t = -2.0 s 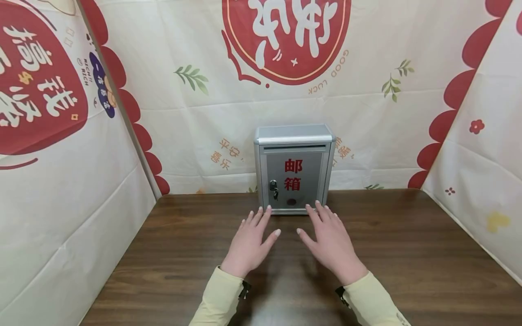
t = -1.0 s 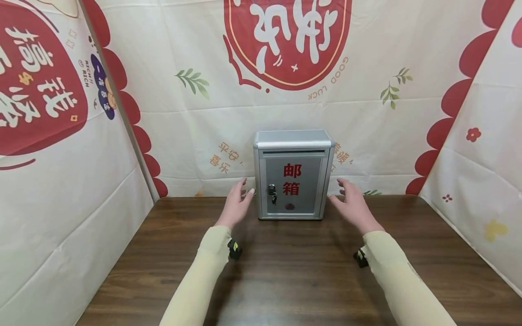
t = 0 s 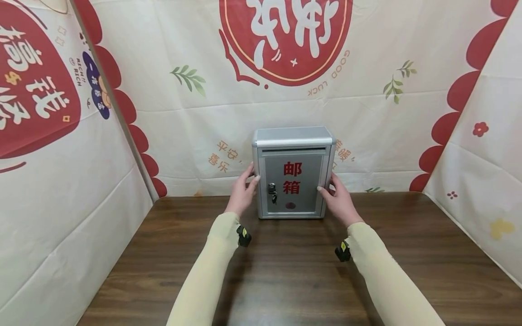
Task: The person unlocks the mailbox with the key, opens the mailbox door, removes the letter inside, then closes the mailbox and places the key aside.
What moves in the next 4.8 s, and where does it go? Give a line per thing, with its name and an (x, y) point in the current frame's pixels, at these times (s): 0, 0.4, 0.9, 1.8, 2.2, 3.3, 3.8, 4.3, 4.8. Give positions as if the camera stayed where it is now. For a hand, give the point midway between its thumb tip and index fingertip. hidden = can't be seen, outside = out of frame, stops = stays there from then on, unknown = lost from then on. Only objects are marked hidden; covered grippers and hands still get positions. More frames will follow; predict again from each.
silver metal mailbox: (292, 175) (291, 175) (292, 186) (292, 200) stops
left hand: (265, 170) (264, 170) (262, 181) (258, 198) (257, 200) (250, 176) (256, 148) (259, 151) (261, 152)
right hand: (332, 178) (332, 179) (335, 191) (338, 208) unknown

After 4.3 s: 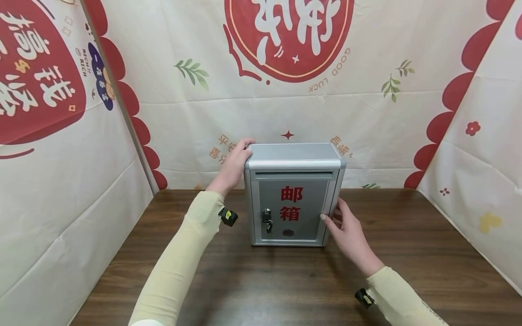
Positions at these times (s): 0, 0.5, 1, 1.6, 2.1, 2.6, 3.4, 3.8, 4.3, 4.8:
bunch of black-headed keys: (268, 221) (268, 221) (268, 221) (268, 219) (266, 218) (267, 216) (270, 227) (273, 231) (270, 242) (270, 242)
right hand: (335, 206) (344, 208) (293, 223) (274, 224) (274, 224) (275, 226) (279, 236) (281, 240) (286, 220) (262, 192)

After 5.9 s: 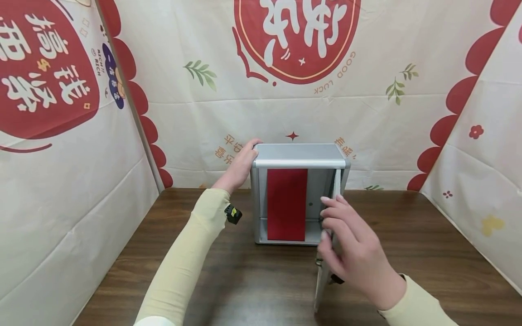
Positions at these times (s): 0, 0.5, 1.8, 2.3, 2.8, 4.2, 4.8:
right hand: (332, 227) (380, 225) (403, 206) (400, 207) (384, 209) (307, 208) (306, 204)

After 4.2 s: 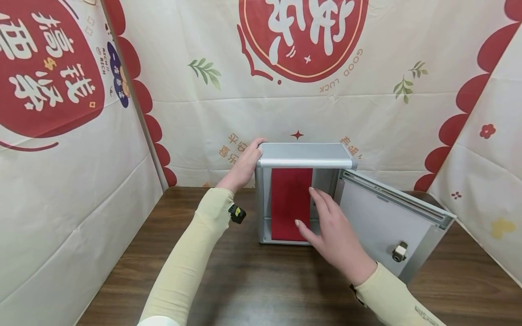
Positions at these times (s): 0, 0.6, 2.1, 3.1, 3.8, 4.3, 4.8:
red envelope: (290, 204) (290, 204) (290, 204) (289, 203) (291, 203) (299, 206) (308, 215)
right hand: (312, 208) (310, 204) (311, 203) (311, 205) (316, 203) (323, 205) (333, 216)

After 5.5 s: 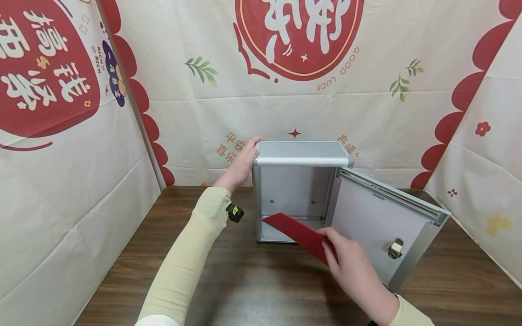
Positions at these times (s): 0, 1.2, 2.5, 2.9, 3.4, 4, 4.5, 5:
red envelope: (300, 235) (303, 287) (301, 284) (301, 276) stops
right hand: (327, 240) (306, 305) (305, 302) (304, 292) (305, 290) (318, 251) (355, 206) (389, 196)

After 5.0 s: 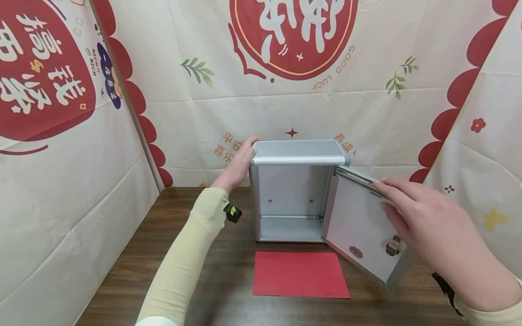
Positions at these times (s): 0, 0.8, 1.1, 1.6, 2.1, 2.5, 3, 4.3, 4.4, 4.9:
right hand: (384, 194) (378, 213) (359, 230) (332, 231) (300, 218) (287, 206) (284, 192) unknown

